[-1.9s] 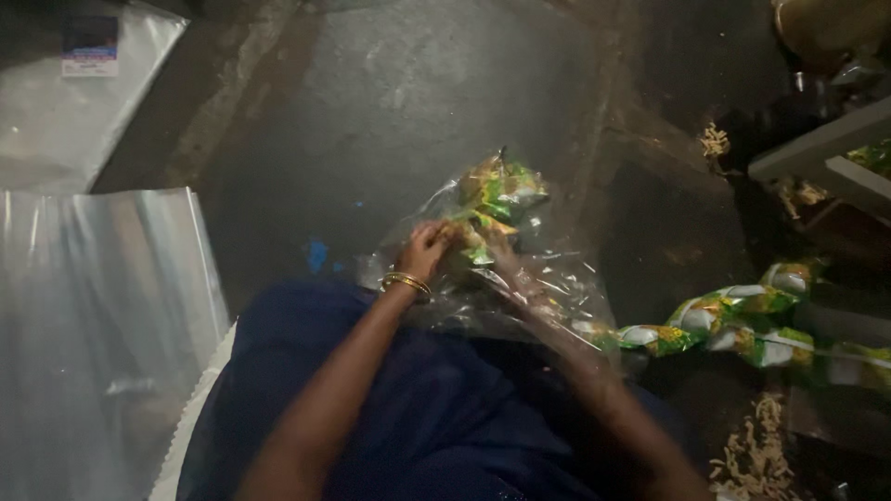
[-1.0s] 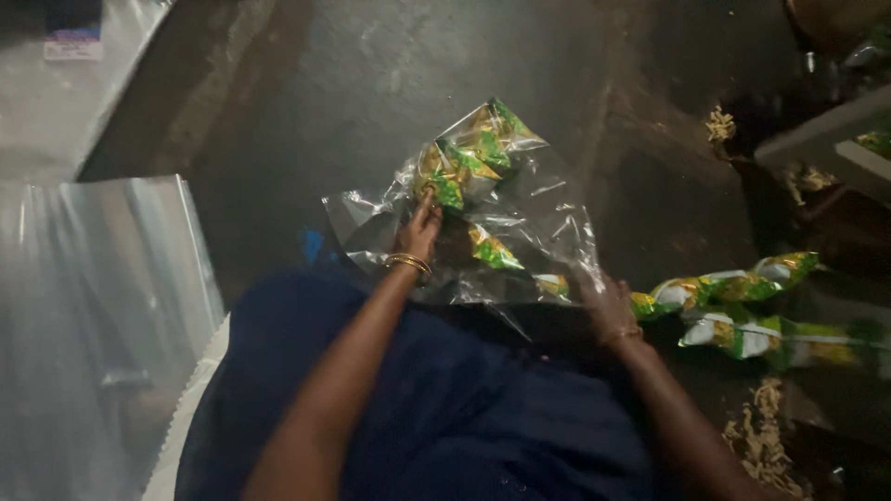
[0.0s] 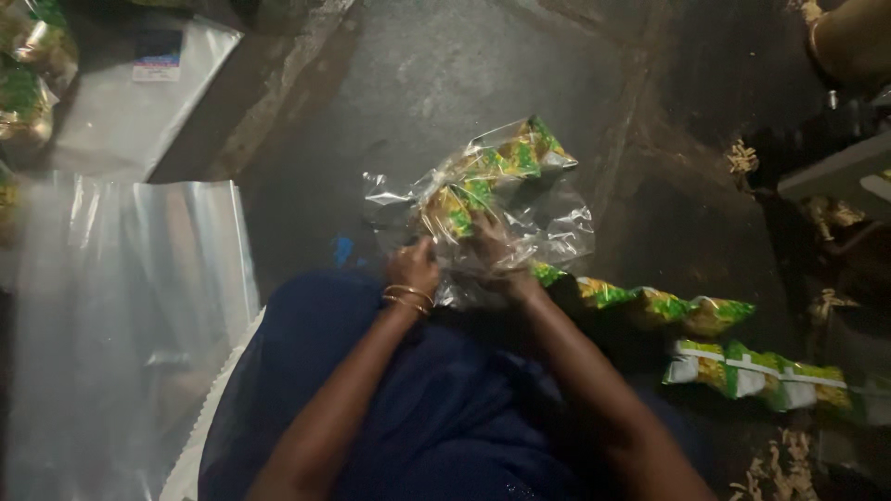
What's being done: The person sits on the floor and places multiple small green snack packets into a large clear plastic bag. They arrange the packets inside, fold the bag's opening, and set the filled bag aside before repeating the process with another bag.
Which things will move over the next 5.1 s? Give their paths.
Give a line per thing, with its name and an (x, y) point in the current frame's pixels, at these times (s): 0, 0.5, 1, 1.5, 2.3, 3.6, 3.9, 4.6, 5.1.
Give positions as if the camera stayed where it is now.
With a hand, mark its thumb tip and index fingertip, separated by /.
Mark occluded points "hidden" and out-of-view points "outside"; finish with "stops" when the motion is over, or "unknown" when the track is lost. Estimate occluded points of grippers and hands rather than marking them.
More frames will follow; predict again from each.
large clear plastic bag: (487, 216) (500, 222) (500, 215) (491, 203) (511, 216) (531, 224) (528, 229) (521, 220) (522, 253)
strip of green snack packets: (480, 209) (472, 208) (473, 208) (464, 194) (482, 173) (496, 167) (490, 168) (511, 160) (504, 187)
left hand: (436, 261)/(434, 243) (462, 266)/(463, 262) (446, 251)/(449, 235) (437, 244)/(415, 215) (489, 350)/(493, 328) (447, 241)/(440, 225) (456, 231)/(439, 221) (417, 227)/(414, 227) (461, 286)/(469, 278)
right hand: (468, 246)/(470, 227) (471, 251)/(482, 213) (560, 267)/(572, 256) (468, 278)/(455, 246) (454, 229)/(474, 196) (537, 281)/(541, 248) (510, 292)/(493, 269) (455, 238)/(473, 200) (452, 239)/(467, 203)

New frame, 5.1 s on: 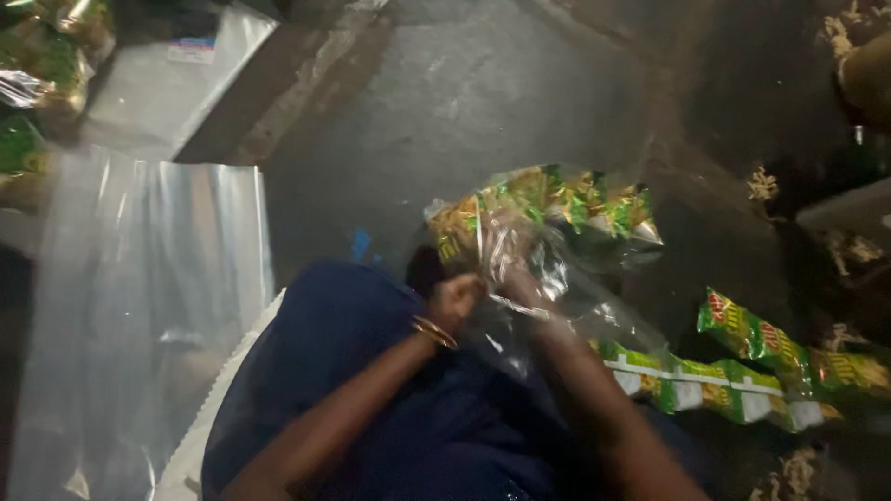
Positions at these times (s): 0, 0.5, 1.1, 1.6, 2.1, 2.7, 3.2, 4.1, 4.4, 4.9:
large clear plastic bag: (543, 264) (518, 274) (521, 276) (531, 271) (527, 274) (549, 270) (537, 272) (536, 219) stops
strip of green snack packets: (529, 199) (495, 204) (500, 199) (510, 197) (504, 204) (536, 201) (527, 194) (550, 171) stops
strip of green snack packets: (766, 397) (766, 397) (766, 397) (766, 397) (766, 397) (766, 397) (766, 397) (774, 434) (752, 474) (747, 493)
left hand: (480, 292)/(488, 285) (496, 319)/(502, 323) (493, 353)/(504, 352) (496, 263)/(499, 208) (590, 310)/(590, 305) (601, 383)/(618, 383) (481, 249)/(482, 207) (555, 387)/(554, 368) (545, 338)/(526, 299) (528, 315)/(531, 296)
right hand: (474, 246)/(491, 212) (481, 300)/(476, 270) (410, 254)/(431, 226) (491, 269)/(496, 255) (546, 263)/(562, 253) (535, 242)/(555, 228) (523, 249)/(544, 215) (603, 366)/(606, 347) (586, 401)/(580, 358) (571, 384)/(578, 331)

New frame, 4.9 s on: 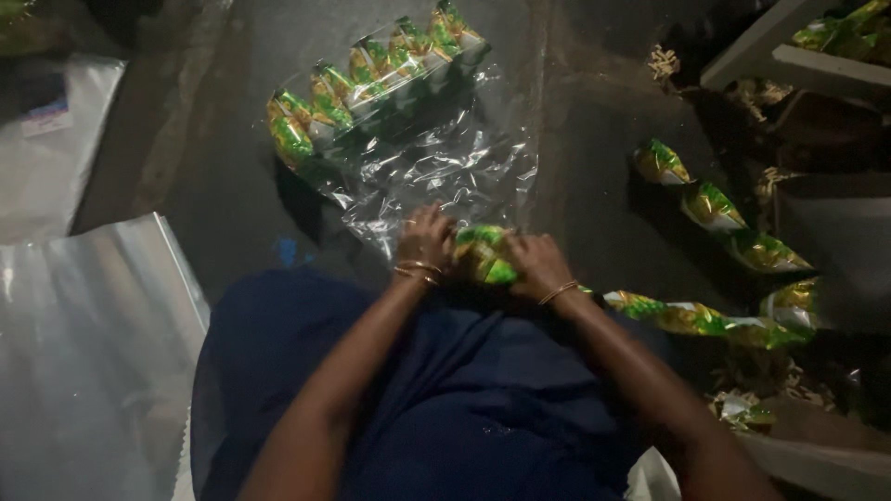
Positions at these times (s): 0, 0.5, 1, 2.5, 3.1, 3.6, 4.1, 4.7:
large clear plastic bag: (411, 139) (413, 133) (419, 137) (387, 163) (411, 172) (405, 152) (414, 150) (422, 151)
strip of green snack packets: (370, 77) (370, 77) (390, 86) (385, 102) (395, 100) (395, 91) stops
strip of green snack packets: (689, 319) (700, 332) (702, 327) (678, 263) (690, 300) (690, 309) (693, 302) (669, 282)
left hand: (454, 239)/(452, 221) (408, 187)/(399, 190) (393, 212)/(393, 202) (355, 211)/(346, 188) (465, 264)/(462, 259) (500, 229)/(506, 209) (469, 185)/(473, 184) (472, 189)/(476, 181)
right hand: (517, 289)/(506, 237) (506, 278)/(525, 230) (511, 204)/(547, 193) (470, 176)/(481, 163) (491, 173)/(499, 157) (493, 168)/(499, 147) (494, 179)/(492, 155) (547, 266)/(530, 229)

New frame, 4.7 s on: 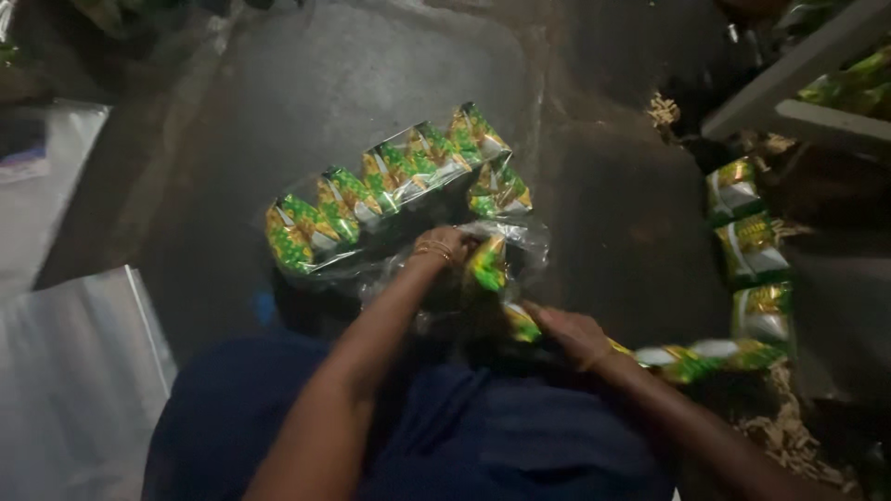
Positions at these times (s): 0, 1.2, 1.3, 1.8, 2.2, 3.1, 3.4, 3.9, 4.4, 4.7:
large clear plastic bag: (411, 216) (408, 212) (407, 213) (413, 211) (412, 202) (414, 186) (419, 183) stops
strip of green snack packets: (387, 178) (387, 178) (387, 178) (387, 178) (387, 178) (380, 157) (383, 155) (395, 155) stops
strip of green snack packets: (668, 362) (619, 337) (618, 341) (588, 336) (562, 337) (504, 285) (490, 276) (471, 283) (425, 272) (420, 252)
left hand: (462, 247)/(467, 237) (437, 273)/(444, 259) (437, 272)/(442, 256) (438, 271)/(446, 258) (385, 275)/(401, 233) (399, 274)/(396, 257) (412, 279)/(408, 265) (411, 273)/(410, 255) (386, 266)/(381, 255) (358, 266)/(353, 258)
right hand: (540, 335)/(523, 296) (445, 249)/(457, 240) (466, 276)/(486, 233) (480, 325)/(463, 289) (452, 291)/(442, 256) (414, 257)/(428, 251) (412, 250)/(426, 251) (545, 333)/(530, 288) (440, 277)/(417, 257) (424, 278)/(411, 247)

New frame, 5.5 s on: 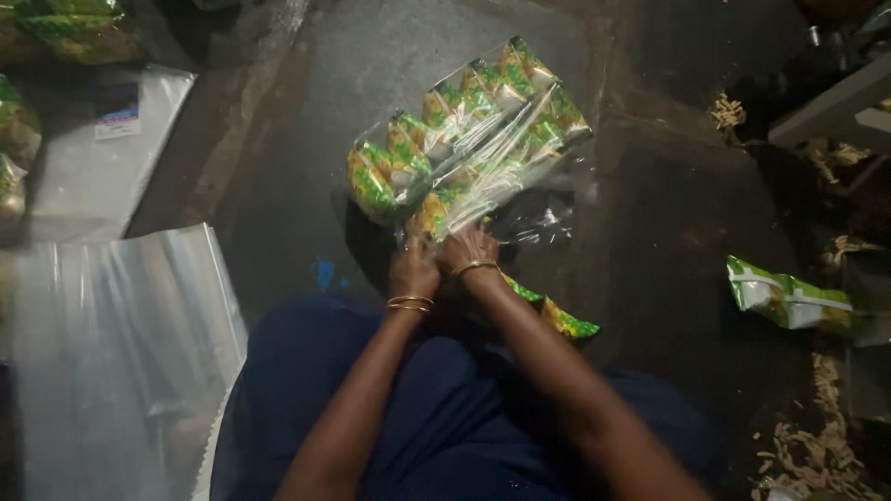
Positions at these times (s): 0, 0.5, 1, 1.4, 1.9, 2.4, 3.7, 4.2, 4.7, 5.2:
large clear plastic bag: (473, 150) (469, 145) (480, 150) (475, 149) (473, 154) (467, 166) (489, 208) (494, 236) (466, 201) (488, 200)
strip of green snack packets: (451, 122) (448, 113) (456, 116) (452, 118) (452, 112) (445, 120) (446, 147) (452, 168) (437, 128) (459, 130)
strip of green snack packets: (466, 198) (462, 180) (479, 181) (475, 181) (473, 179) (471, 177) (491, 196) (495, 213) (476, 175) (486, 176)
left hand: (430, 263)/(424, 244) (426, 253)/(423, 251) (431, 250)/(425, 244) (420, 256)/(417, 245) (386, 260)/(388, 252) (374, 273)/(365, 266) (463, 361)/(466, 330) (479, 282)/(474, 253) (450, 241)/(451, 206) (445, 273)/(463, 232)
right hand: (441, 250)/(456, 226) (437, 243)/(451, 227) (519, 306)/(509, 299) (454, 292)/(434, 262) (450, 264)/(440, 243) (439, 289)/(445, 251) (414, 307)/(425, 261) (437, 327)/(439, 290) (494, 298)/(498, 276) (629, 296)/(627, 287)

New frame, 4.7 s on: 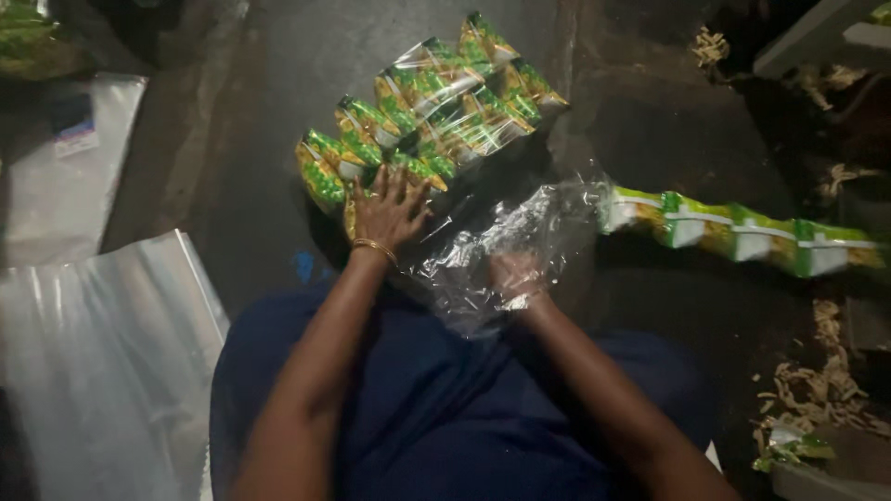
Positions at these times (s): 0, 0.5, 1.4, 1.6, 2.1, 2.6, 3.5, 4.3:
large clear plastic bag: (445, 174) (468, 172) (497, 160) stops
strip of green snack packets: (404, 100) (417, 101) (450, 92) stops
strip of green snack packets: (452, 146) (462, 147) (485, 149) stops
strip of green snack packets: (752, 234) (752, 234) (752, 234) (752, 234) (752, 234) (752, 234) (752, 234) outside
left hand: (431, 217)/(429, 181) (429, 249)/(444, 207) (596, 378)/(612, 331) (536, 360)/(523, 345) (562, 410)/(546, 396) (561, 411)/(536, 402) (492, 284)/(497, 279) (480, 314)/(485, 310)
right hand: (482, 270)/(485, 248) (618, 256)/(616, 247) (639, 270)/(655, 259) (647, 267)/(662, 256) (650, 299)/(659, 279) (625, 302)/(634, 288) (631, 258)/(651, 244) (696, 231)/(710, 220)

